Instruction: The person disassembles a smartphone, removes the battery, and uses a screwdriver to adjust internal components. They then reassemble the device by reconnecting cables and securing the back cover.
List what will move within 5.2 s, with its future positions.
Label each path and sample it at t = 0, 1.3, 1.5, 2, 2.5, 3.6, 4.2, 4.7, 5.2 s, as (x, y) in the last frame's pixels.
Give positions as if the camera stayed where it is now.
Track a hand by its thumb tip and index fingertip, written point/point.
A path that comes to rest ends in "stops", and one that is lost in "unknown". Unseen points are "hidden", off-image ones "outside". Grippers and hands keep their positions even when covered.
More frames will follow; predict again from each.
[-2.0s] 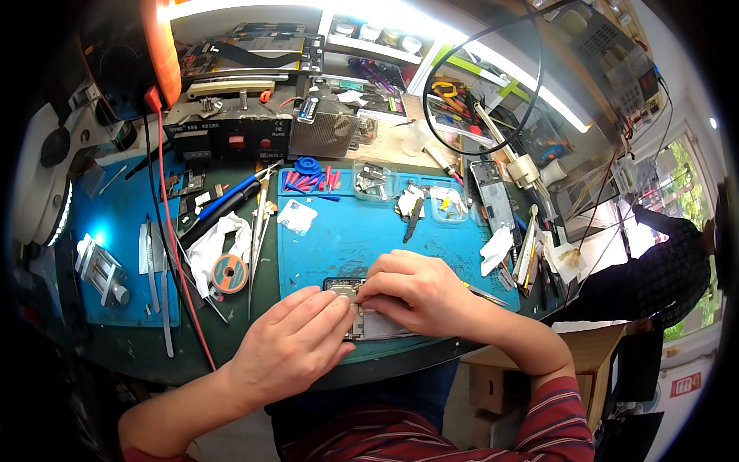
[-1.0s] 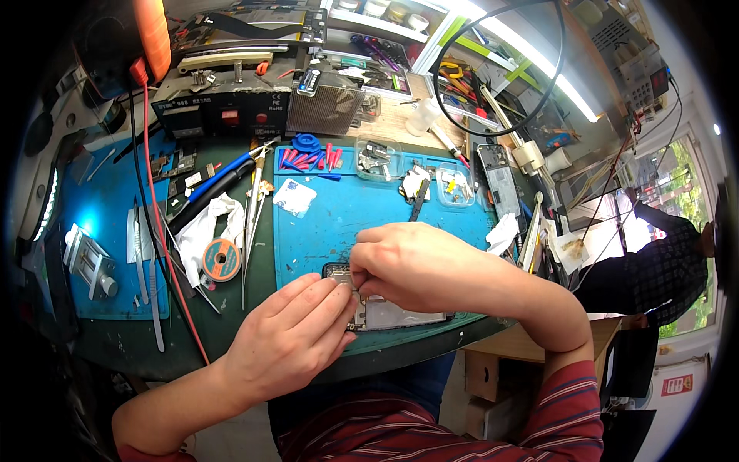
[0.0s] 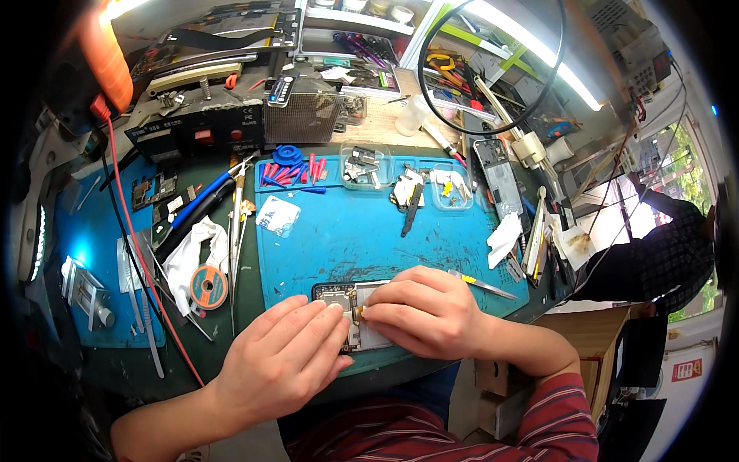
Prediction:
left hand: (339, 360)/(342, 320) (344, 376)/(339, 330) (343, 377)/(338, 331) (339, 374)/(337, 331) (336, 372)/(337, 331) (323, 363)/(340, 328) stops
right hand: (379, 323)/(370, 309) (396, 340)/(375, 313) (391, 337)/(369, 316) (393, 341)/(370, 313) (393, 344)/(368, 314) (389, 337)/(364, 317) stops

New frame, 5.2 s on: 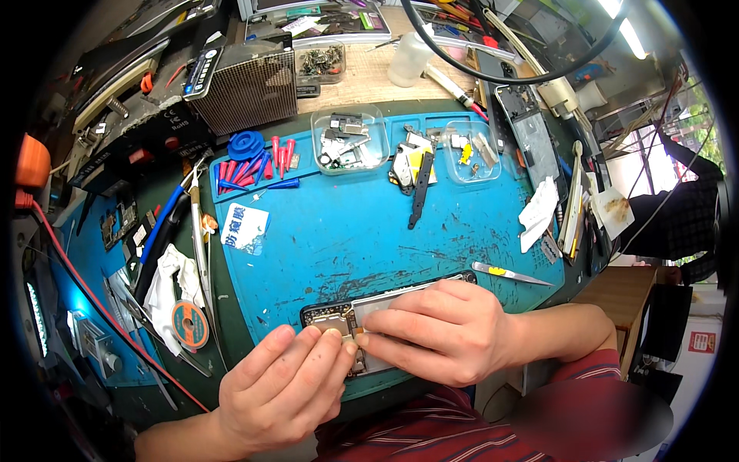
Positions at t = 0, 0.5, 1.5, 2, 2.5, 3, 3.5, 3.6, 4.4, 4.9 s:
opened smartphone body: (383, 326) (376, 332) (386, 314) (377, 321) (378, 316) (377, 313) (382, 302) (384, 302) (368, 303) (390, 297)
black phone midframe cover: (530, 136) (530, 136) (530, 136) (530, 136) (530, 136) (530, 136) (530, 136) (530, 136) (530, 136) (497, 112)
left hand: (326, 381)/(341, 346) (324, 370)/(340, 337) (295, 339)/(341, 318) (298, 330)/(336, 319) (301, 328)/(335, 319) (303, 327)/(334, 316) (325, 362)/(331, 314) (338, 370)/(336, 312) (330, 344)/(337, 307) (342, 346)/(337, 306)
right hand: (401, 351)/(379, 331) (391, 342)/(372, 326) (447, 286)/(418, 278) (375, 359)/(376, 310) (369, 381)/(378, 313) (366, 382)/(379, 315) (349, 392)/(361, 328) (349, 391)/(365, 320) (408, 313)/(408, 282) (500, 150)/(525, 143)

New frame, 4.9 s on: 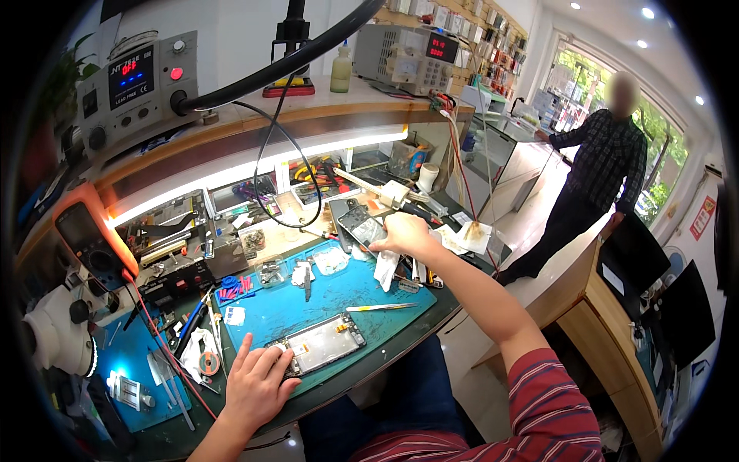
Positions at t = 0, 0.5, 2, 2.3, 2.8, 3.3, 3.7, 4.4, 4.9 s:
black phone battery with orange tab: hidden hidden (403, 283) (405, 286) (407, 290) (409, 285) (391, 309) (385, 317) (324, 340)
crumpled white tissue: (387, 268) (389, 238) (399, 246) stops
left hand: (300, 382)/(288, 354) (301, 382)/(289, 354) (308, 384)/(295, 354) (312, 369)/(312, 344) (333, 376)/(332, 331) (335, 377)/(335, 332) (340, 367)/(337, 330) (323, 376)/(322, 352) (318, 382)/(316, 362)
right hand: (372, 250)/(392, 238) (389, 212)/(385, 208) (404, 304)/(392, 272) (404, 310)/(397, 272) (400, 314)/(398, 274) (396, 311)/(405, 265) (389, 310)/(388, 284) (399, 337)/(383, 302) (340, 358)/(315, 312)

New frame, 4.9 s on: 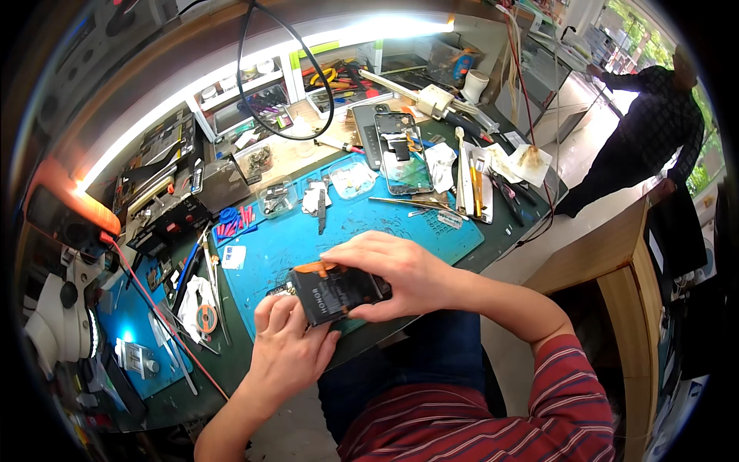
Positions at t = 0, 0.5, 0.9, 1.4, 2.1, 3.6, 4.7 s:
black phone battery with orange tab: (338, 290) (334, 289) (334, 290) (333, 293) (335, 295) (337, 292) (324, 303)
left hand: (332, 336)/(329, 312) (335, 345)/(327, 311) (332, 351)/(323, 315) (325, 354)/(318, 320) (313, 358)/(303, 324) (326, 350)/(317, 315) (305, 353)/(294, 314)
right hand: (358, 311)/(326, 254) (354, 309)/(326, 252) (355, 310)/(325, 251) (354, 313)/(325, 254) (359, 317)/(324, 258) (377, 324)/(370, 288) (333, 329)/(313, 301)

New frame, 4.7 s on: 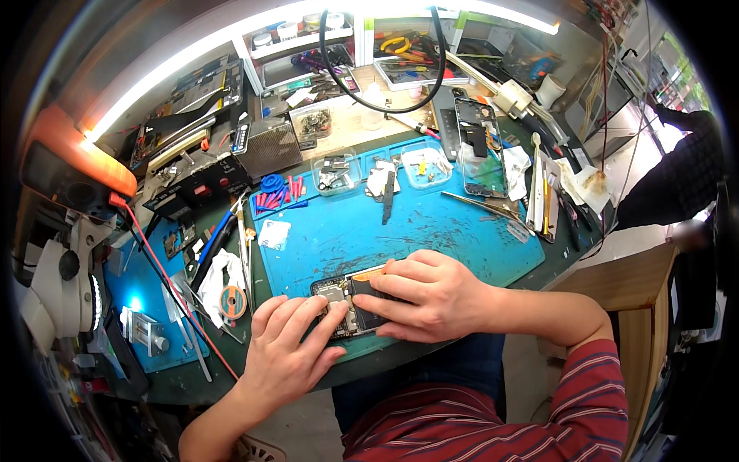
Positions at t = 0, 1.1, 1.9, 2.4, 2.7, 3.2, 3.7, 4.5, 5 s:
opened smartphone body: (367, 300) (366, 302) (367, 301) (366, 301) (367, 301) (365, 301) (364, 298) (385, 289) (383, 290)
black phone battery with orange tab: (374, 300) (371, 305) (371, 305) (371, 305) (371, 305) (370, 306) (371, 308) (397, 294) (397, 294)
left hand: (342, 350)/(338, 308) (333, 340)/(336, 299) (329, 338)/(339, 299) (330, 337)/(339, 298) (329, 337)/(339, 299) (325, 334)/(338, 298) (322, 332)/(338, 293) (374, 329)/(371, 289) (377, 328)/(360, 289)
right hand: (380, 330)/(365, 298) (381, 338)/(359, 288) (380, 334)/(360, 292) (379, 334)/(358, 295) (380, 332)/(363, 293) (381, 331)/(357, 294) (375, 328)/(360, 288) (480, 190)/(459, 159) (436, 154)/(434, 149)

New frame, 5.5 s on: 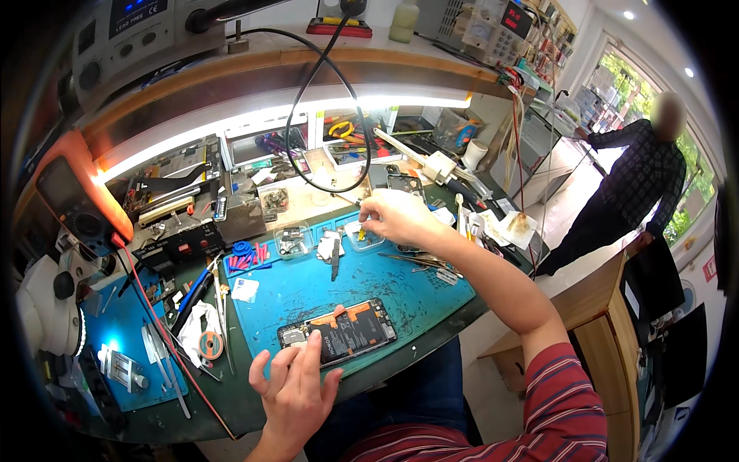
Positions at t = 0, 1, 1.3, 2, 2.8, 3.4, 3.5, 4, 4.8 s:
opened smartphone body: (337, 335) (340, 334) (333, 338) (338, 330) (334, 330) (343, 302) (341, 301) (321, 305) (318, 326)
black phone battery with orange tab: (348, 333) (348, 333) (348, 333) (353, 326) (353, 325) (345, 312) (344, 310) (339, 300) (329, 318)
black phone midframe cover: (405, 188) (423, 165) (442, 170) (392, 253) (412, 242) (403, 255) (403, 255) (390, 259) (341, 293)
left hand: (336, 370)/(312, 335) (333, 367)/(321, 328) (318, 371)/(300, 314) (330, 366)/(344, 345) (327, 361)/(339, 334) (319, 317)/(333, 298) (316, 317)/(330, 298) (314, 322)/(323, 302) (262, 310)/(265, 288)
right hand: (368, 226)/(368, 223) (447, 171)/(445, 175) (457, 177)/(452, 179) (414, 275)/(408, 264) (431, 264)/(425, 253) (381, 305)/(373, 274) (365, 307)/(358, 283) (401, 271)/(385, 253) (393, 319)/(381, 313)

